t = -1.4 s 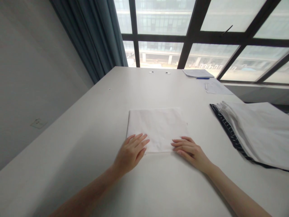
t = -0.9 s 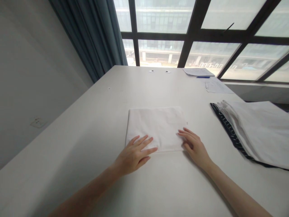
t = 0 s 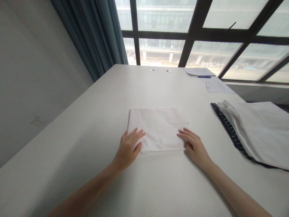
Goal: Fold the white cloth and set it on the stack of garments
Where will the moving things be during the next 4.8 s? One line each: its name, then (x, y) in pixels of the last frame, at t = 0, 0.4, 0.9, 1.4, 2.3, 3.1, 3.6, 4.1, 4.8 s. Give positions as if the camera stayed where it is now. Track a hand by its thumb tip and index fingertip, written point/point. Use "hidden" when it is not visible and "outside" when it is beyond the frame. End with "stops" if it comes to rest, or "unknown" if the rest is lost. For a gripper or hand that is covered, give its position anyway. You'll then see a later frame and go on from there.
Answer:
left hand: (139, 142)/(145, 134) (143, 146)/(146, 134) (143, 146)/(146, 135) (143, 145)/(146, 135) (145, 147)/(148, 136) (143, 145)/(151, 142) (142, 146)/(151, 141) (136, 154)/(151, 142) (139, 147)/(147, 142)
right hand: (188, 144)/(178, 135) (185, 141)/(178, 136) (185, 141)/(177, 136) (185, 141)/(177, 136) (183, 143)/(176, 137) (178, 150)/(171, 148) (184, 147)/(176, 145) (181, 149)/(175, 148) (183, 147)/(176, 145)

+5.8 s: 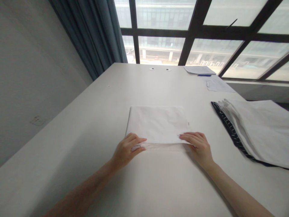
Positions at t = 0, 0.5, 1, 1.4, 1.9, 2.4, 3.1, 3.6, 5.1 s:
left hand: (144, 147)/(146, 141) (139, 143)/(144, 140) (141, 143)/(145, 140) (141, 144)/(150, 139) (141, 144)/(150, 139) (139, 144)/(150, 138) (128, 140)/(137, 130) (127, 145)/(134, 137) (123, 140)/(123, 141)
right hand: (187, 141)/(180, 138) (190, 134)/(191, 127) (191, 132)/(192, 130) (189, 133)/(191, 130) (190, 133)/(190, 130) (191, 132)/(193, 131) (190, 133)/(190, 131) (188, 134)/(190, 131) (191, 133)/(191, 131)

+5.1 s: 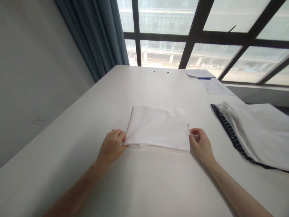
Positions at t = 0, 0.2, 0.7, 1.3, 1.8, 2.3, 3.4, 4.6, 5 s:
left hand: (124, 141)/(124, 142) (126, 141)/(127, 140) (123, 142)/(126, 141) (128, 143)/(129, 144) (128, 143)/(131, 145) (131, 144)/(131, 147) (152, 141)/(154, 127) (154, 121)/(154, 111) (154, 122)/(153, 111)
right hand: (191, 135)/(191, 132) (186, 142)/(184, 137) (184, 148)/(177, 147) (179, 153)/(176, 155) (176, 153)/(175, 154) (176, 154)/(177, 155) (175, 155)/(169, 153) (163, 121)/(158, 117) (160, 119)/(159, 111)

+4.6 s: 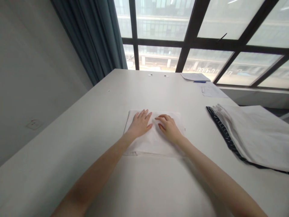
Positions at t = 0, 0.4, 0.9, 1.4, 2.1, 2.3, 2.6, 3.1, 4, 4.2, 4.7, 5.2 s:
white cloth: (155, 133) (155, 133) (155, 133) (155, 133) (155, 133) (156, 136) (156, 141) (154, 143) (165, 161) stops
left hand: (151, 123)/(151, 113) (152, 124)/(150, 114) (141, 121)/(138, 112) (152, 146)/(149, 131) (146, 148)/(139, 130) (131, 132)/(126, 120) (129, 125)/(128, 117) (149, 131)/(149, 123) (158, 145)/(160, 133) (160, 148)/(163, 136) (149, 126)/(144, 118) (147, 127)/(147, 124)
right hand: (160, 124)/(155, 119) (158, 121)/(157, 114) (171, 121)/(173, 113) (160, 144)/(159, 132) (171, 155)/(169, 141) (165, 177)/(159, 159) (157, 198)/(146, 180) (161, 152)/(154, 142) (180, 126)/(180, 131) (179, 128)/(179, 126) (183, 132)/(183, 124) (181, 133)/(178, 129)

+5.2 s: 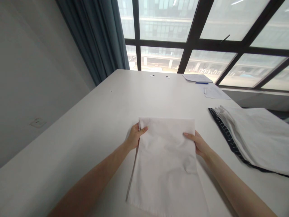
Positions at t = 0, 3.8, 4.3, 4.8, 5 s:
white cloth: (167, 163) (272, 137) (276, 141) stops
left hand: (149, 127)/(149, 125) (154, 133)/(157, 129) (151, 146)/(159, 141) (147, 146)/(153, 139) (147, 146)/(153, 139)
right hand: (183, 134)/(179, 130) (282, 139)/outside (193, 138)/(190, 131) (175, 142)/(170, 134) (175, 142)/(170, 134)

